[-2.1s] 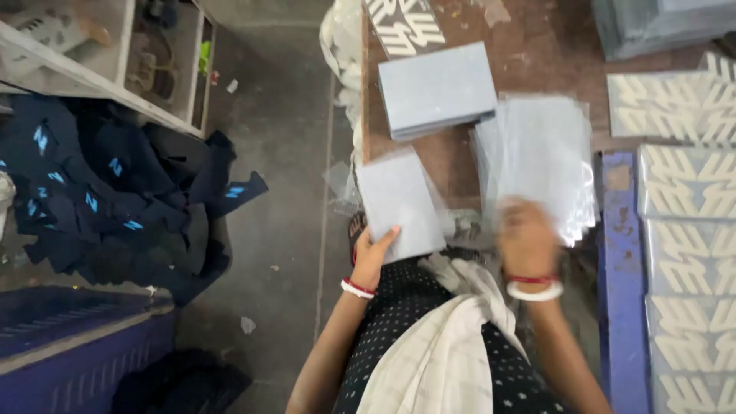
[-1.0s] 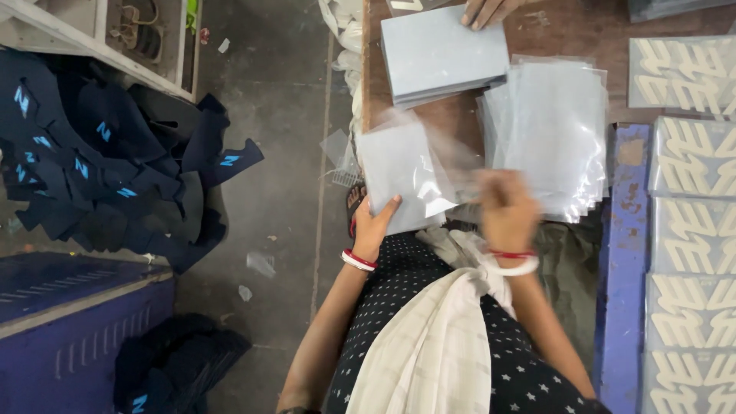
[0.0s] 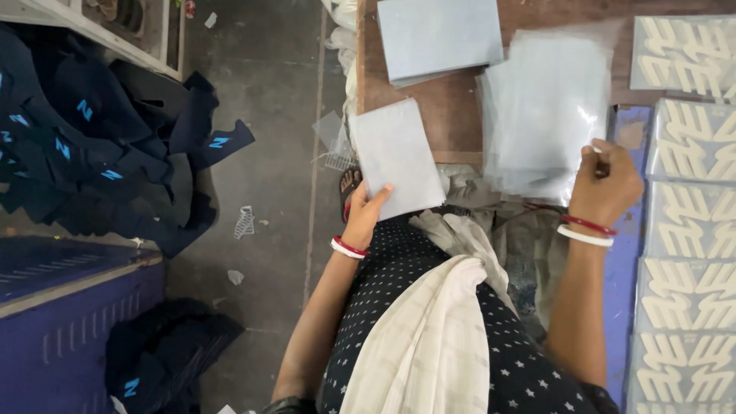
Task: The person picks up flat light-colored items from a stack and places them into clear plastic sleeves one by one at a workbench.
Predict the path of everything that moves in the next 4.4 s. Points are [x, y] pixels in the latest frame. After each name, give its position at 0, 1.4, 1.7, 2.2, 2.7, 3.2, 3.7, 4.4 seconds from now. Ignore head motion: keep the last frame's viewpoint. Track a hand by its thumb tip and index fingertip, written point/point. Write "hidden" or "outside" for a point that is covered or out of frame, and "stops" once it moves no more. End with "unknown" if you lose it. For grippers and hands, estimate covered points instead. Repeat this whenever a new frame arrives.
thin bunch of translucent plastic sheets: [397, 159] [397, 144] [398, 141] [399, 148] [400, 149] [401, 147] [397, 141] [409, 137]
left hand: [388, 187]/[389, 177] [390, 172]/[393, 165] [387, 173]/[395, 161] [389, 181]/[389, 168] [389, 184]/[391, 170] [389, 182]/[389, 170] [388, 178]/[383, 168] [399, 174]/[403, 162]
right hand: [588, 150]/[594, 144] [413, 181]/[420, 165] [409, 179]/[412, 171] [582, 146]/[578, 132] [438, 177]/[451, 171] [594, 150]/[597, 141] [440, 175]/[444, 163] [410, 184]/[417, 166]

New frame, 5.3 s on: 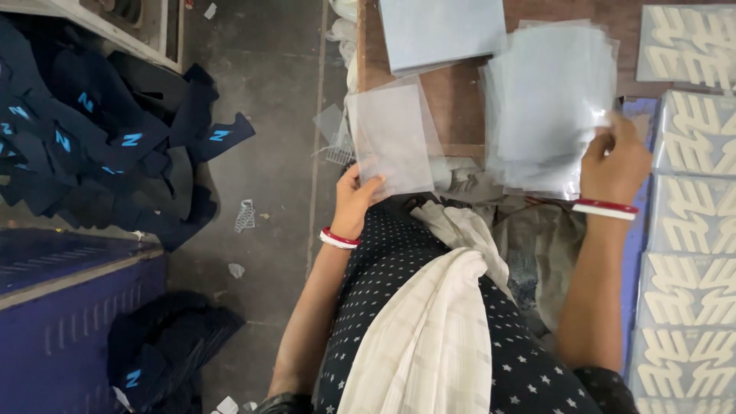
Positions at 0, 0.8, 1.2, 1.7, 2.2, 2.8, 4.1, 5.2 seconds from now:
thin bunch of translucent plastic sheets: [392, 138] [387, 140] [390, 140] [396, 136] [388, 155] [567, 129] hidden hidden
stack of pale blue-grey sheets: [442, 28] [442, 28] [442, 28] [442, 28] [442, 28] [442, 28] [480, 87] [516, 65]
left hand: [379, 179]/[378, 160] [368, 172]/[374, 158] [378, 171]/[382, 169] [390, 165]/[370, 182] [375, 168]/[374, 154] [506, 158]/[495, 109] [447, 103]/[423, 96] [468, 151]/[439, 84]
right hand: [609, 134]/[610, 119] [526, 147]/[526, 140] [480, 156]/[486, 157] [407, 175]/[429, 151] [584, 146]/[596, 138] [608, 149]/[636, 129] [483, 106]/[503, 91] [524, 88]/[546, 56]

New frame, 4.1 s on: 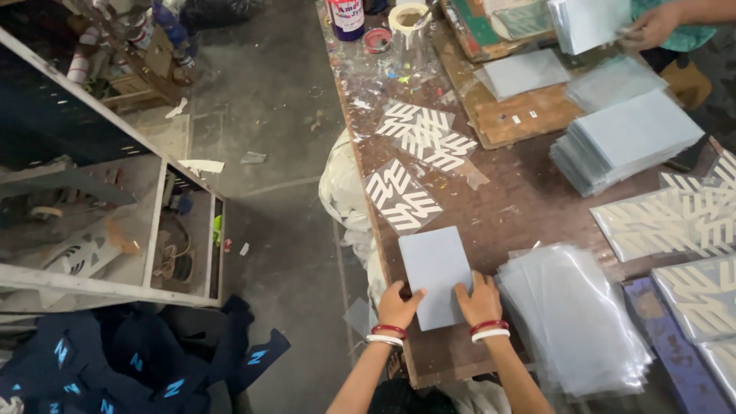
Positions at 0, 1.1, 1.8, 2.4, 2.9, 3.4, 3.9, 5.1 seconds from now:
stack of pale blue-grey sheets: [438, 277] [442, 263] [420, 241] stops
thick bunch of translucent plastic sheets: hidden hidden [459, 312] [413, 339] [418, 330] [412, 333] [410, 333] [408, 327]
left hand: [425, 291]/[408, 289] [455, 327]/[414, 279] [428, 314]/[419, 297] [411, 361]/[410, 348] [411, 352]/[406, 340] [411, 353]/[405, 340] [407, 353]/[401, 340] [410, 347]/[398, 336]
right hand: [458, 285]/[471, 270] [471, 271]/[476, 246] [497, 329]/[496, 312] [442, 368]/[432, 338] [566, 280]/[582, 270] [437, 350]/[457, 305] [577, 282]/[583, 270] [443, 349]/[455, 330]

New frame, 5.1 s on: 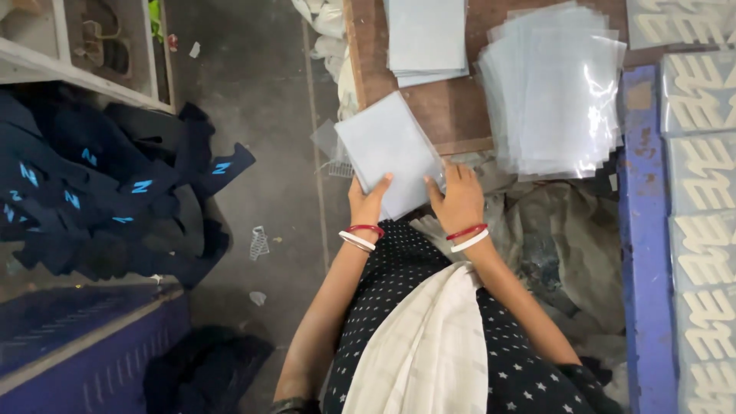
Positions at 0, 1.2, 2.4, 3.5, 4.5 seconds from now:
thick bunch of translucent plastic sheets: [389, 154] [399, 148] [400, 143] [388, 151] [389, 146]
left hand: [388, 175]/[376, 163] [406, 180]/[402, 154] [414, 180]/[400, 143] [381, 189]/[374, 163] [387, 181]/[378, 159]
right hand: [427, 179]/[443, 159] [419, 191]/[420, 163] [425, 193]/[417, 161] [617, 105]/[623, 85] [539, 132]/[550, 123]

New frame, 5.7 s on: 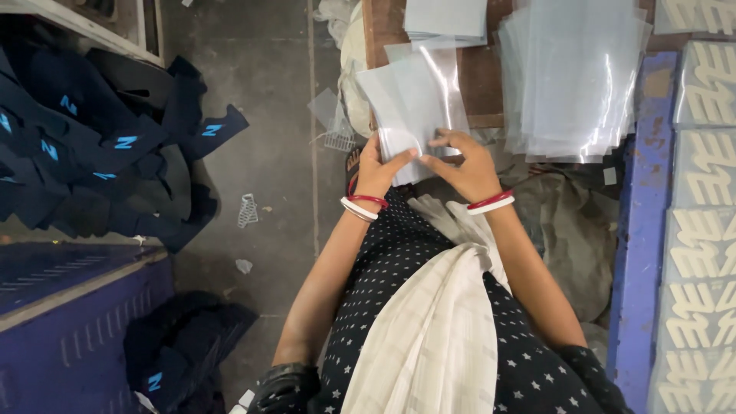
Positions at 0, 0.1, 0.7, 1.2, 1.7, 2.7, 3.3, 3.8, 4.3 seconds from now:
left hand: [413, 152]/[401, 132] [414, 151]/[401, 131] [417, 151]/[405, 132] [405, 153]/[394, 138] [395, 157]/[383, 140] [396, 159]/[385, 148] [393, 167]/[386, 150] [396, 164]/[389, 146] [392, 176]/[389, 141]
right hand: [426, 161]/[432, 145] [430, 159]/[432, 150] [431, 164]/[432, 142] [478, 134]/[474, 116] [521, 130]/[529, 127] [436, 148]/[448, 135] [568, 123]/[575, 108] [508, 129]/[510, 113] [412, 183]/[416, 145]

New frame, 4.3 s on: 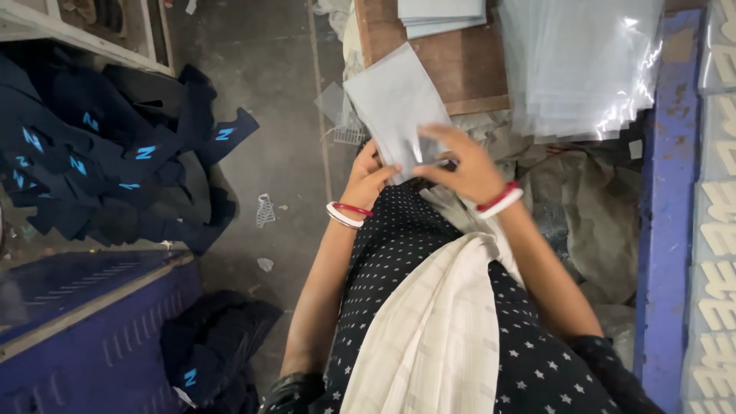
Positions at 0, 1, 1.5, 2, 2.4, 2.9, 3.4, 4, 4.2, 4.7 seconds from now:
right hand: [417, 173]/[419, 134] [667, 88]/[661, 75] [491, 127]/[518, 106] [506, 103]/[518, 99] [702, 15]/[705, 14] [453, 161]/[472, 145] [567, 107]/[567, 89] [453, 138]/[463, 126] [444, 135]/[449, 112] [662, 67]/[671, 39]

